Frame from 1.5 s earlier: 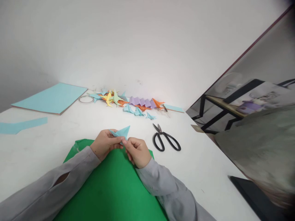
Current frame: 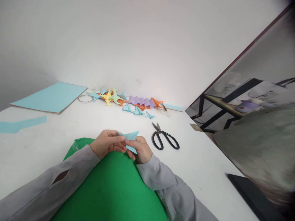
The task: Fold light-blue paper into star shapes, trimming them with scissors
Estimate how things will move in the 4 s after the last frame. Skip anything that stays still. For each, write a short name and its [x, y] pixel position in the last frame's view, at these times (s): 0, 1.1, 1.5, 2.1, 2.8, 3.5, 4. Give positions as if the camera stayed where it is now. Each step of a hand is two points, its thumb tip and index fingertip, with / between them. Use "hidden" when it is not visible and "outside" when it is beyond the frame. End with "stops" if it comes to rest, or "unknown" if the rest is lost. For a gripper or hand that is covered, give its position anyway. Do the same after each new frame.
light-blue folded paper star: [130, 138] [123, 135] [122, 134] [121, 135] [120, 133] [125, 132] [126, 133]
left hand: [128, 138]/[125, 140] [126, 138]/[122, 137] [127, 138]/[120, 137] [126, 139]/[116, 138] [127, 137]/[117, 136] [119, 125]/[120, 132] [128, 140]/[123, 139]
right hand: [124, 140]/[126, 150] [116, 146]/[123, 150] [119, 144]/[124, 147] [117, 145]/[124, 149] [125, 135]/[124, 145] [127, 133]/[127, 141] [122, 134]/[127, 141]

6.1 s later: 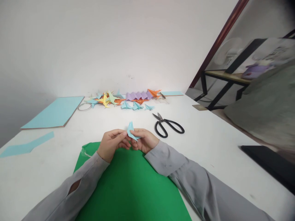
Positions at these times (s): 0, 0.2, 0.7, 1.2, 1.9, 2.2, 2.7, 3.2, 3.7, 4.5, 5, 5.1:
left hand: [129, 132]/[130, 137] [129, 132]/[130, 137] [128, 132]/[129, 137] [129, 135]/[125, 128] [124, 138]/[131, 138] [126, 137]/[131, 137] [126, 140]/[131, 139] [128, 135]/[127, 135] [126, 134]/[121, 133] [124, 133]/[122, 133] [125, 136]/[122, 134] [125, 137]/[122, 134]
right hand: [129, 131]/[129, 137] [129, 131]/[129, 136] [129, 131]/[130, 137] [128, 132]/[130, 137] [127, 132]/[131, 137] [128, 131]/[130, 135] [127, 132]/[129, 136] [127, 131]/[130, 136] [132, 123]/[128, 136] [126, 135]/[126, 136] stops

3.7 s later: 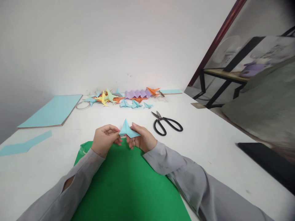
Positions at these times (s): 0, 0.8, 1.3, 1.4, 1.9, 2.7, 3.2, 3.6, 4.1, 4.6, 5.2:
light-blue folded paper star: [128, 130] [126, 129] [126, 130] [126, 130] [126, 131] [127, 129] [126, 128] [126, 130] [126, 130] [122, 135] [124, 132]
left hand: [124, 133]/[120, 132] [123, 131]/[120, 131] [124, 135]/[121, 132] [124, 135]/[121, 133] [125, 134]/[122, 132] [127, 132]/[125, 134] [128, 134]/[125, 134] [129, 138]/[125, 134] [128, 138]/[125, 134] [126, 132]/[121, 140] [127, 130]/[126, 134]
right hand: [130, 122]/[126, 134] [125, 133]/[125, 135] [124, 133]/[126, 135] [124, 134]/[126, 136] [123, 136]/[127, 136] [124, 135]/[128, 136] [125, 130]/[128, 136] [125, 133]/[127, 136] [123, 133]/[128, 137] [119, 142]/[125, 142] [121, 136]/[127, 140]

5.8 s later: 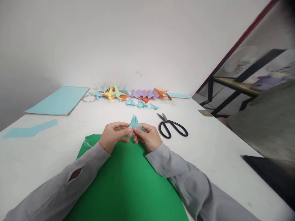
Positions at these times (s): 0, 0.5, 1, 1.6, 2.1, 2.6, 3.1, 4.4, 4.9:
left hand: [134, 129]/[130, 127] [130, 130]/[130, 127] [130, 131]/[133, 131] [131, 131]/[135, 132] [130, 131]/[135, 132] [131, 132]/[135, 133] [130, 132]/[134, 133] [130, 124]/[129, 128] [137, 133]/[131, 132]

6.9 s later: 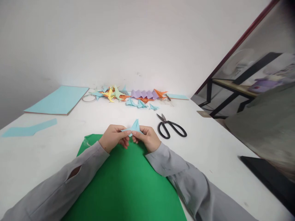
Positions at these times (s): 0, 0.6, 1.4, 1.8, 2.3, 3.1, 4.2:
left hand: [135, 132]/[130, 138] [136, 134]/[131, 136] [136, 139]/[133, 141] [137, 139]/[135, 142] [136, 136]/[131, 139] [134, 129]/[127, 133] [133, 132]/[128, 134]

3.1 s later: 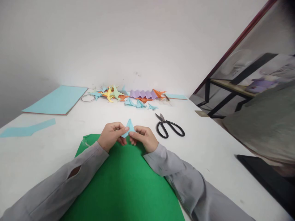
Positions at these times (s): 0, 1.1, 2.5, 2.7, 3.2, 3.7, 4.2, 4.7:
left hand: [133, 129]/[126, 133] [132, 132]/[127, 134] [134, 131]/[128, 135] [134, 131]/[127, 136] [133, 128]/[130, 136] [136, 134]/[129, 140] [137, 138]/[131, 140] [135, 131]/[126, 138]

